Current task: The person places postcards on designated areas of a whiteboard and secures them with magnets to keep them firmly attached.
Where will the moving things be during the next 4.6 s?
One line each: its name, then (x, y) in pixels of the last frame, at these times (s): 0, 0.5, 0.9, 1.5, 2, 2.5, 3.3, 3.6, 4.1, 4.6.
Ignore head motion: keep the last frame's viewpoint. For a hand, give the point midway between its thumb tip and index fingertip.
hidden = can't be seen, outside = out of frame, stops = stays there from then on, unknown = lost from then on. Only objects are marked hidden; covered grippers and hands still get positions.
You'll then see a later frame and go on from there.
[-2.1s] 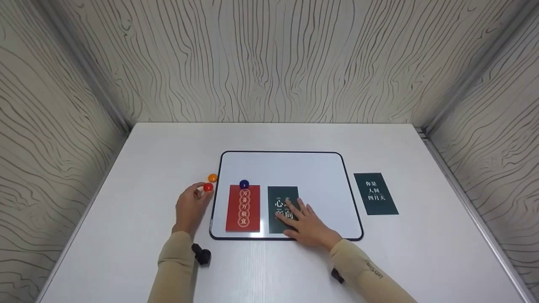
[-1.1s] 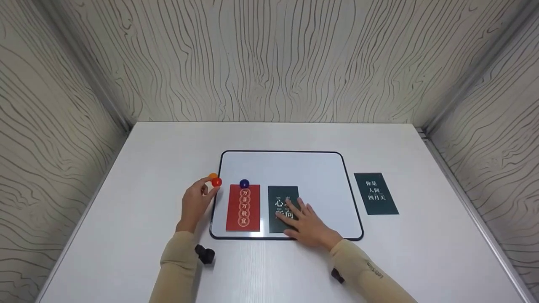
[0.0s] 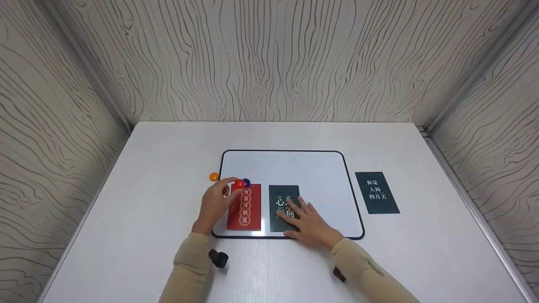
red round magnet: (240, 183) (250, 183) (259, 185) (262, 185) (267, 183) (271, 182) (277, 182) (278, 181) (280, 180) (282, 183)
left hand: (246, 192) (256, 193) (265, 193) (268, 193) (274, 191) (278, 190) (283, 190) (285, 189) (287, 188) (289, 191)

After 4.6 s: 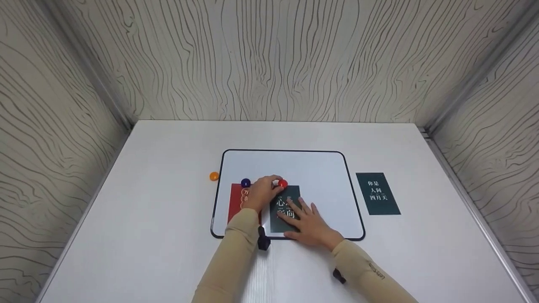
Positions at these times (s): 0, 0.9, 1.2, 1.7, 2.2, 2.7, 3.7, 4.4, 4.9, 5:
left hand: (289, 191) (290, 192) (290, 191) (289, 192) (286, 194) (281, 201) (257, 211) (246, 218) (244, 223) (244, 223)

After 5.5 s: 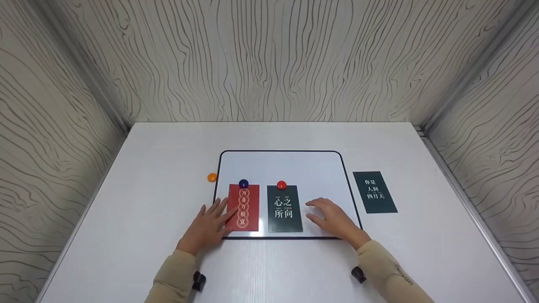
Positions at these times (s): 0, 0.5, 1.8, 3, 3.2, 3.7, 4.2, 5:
right hand: (312, 217) (320, 213) (347, 208) (368, 204) (373, 205) (384, 206) (392, 208) (397, 212)

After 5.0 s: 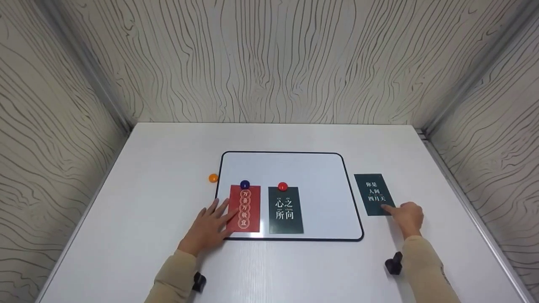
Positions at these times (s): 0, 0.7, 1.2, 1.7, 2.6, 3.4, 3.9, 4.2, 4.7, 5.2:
dark green postcard with three lines of white text: (376, 194) (376, 194) (377, 193) (380, 193) (381, 192) (374, 188) (371, 187) (367, 188) (360, 188) (353, 189)
right hand: (399, 215) (396, 215) (395, 214) (401, 212) (404, 210) (398, 207) (393, 206) (388, 207) (381, 207) (374, 209)

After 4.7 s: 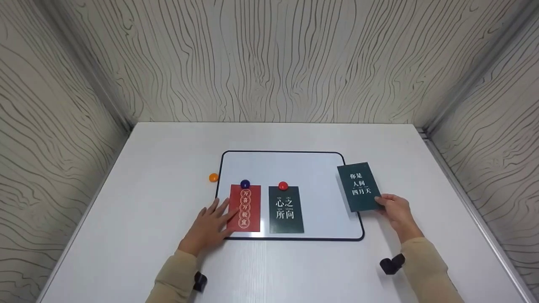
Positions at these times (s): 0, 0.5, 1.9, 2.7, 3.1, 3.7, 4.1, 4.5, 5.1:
dark green postcard with three lines of white text: (360, 187) (354, 188) (340, 196) (335, 202) (333, 204) (331, 206) stops
right hand: (381, 206) (374, 208) (361, 216) (355, 221) (353, 224) (352, 226) (353, 228) stops

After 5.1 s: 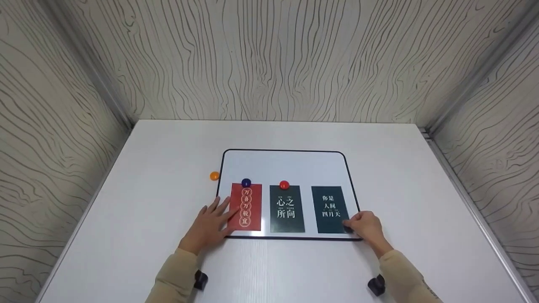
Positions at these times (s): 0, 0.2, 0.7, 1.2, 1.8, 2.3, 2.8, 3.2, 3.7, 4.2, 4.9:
right hand: (354, 231) (355, 231) (356, 230) (354, 225) (341, 225) (332, 226) unknown

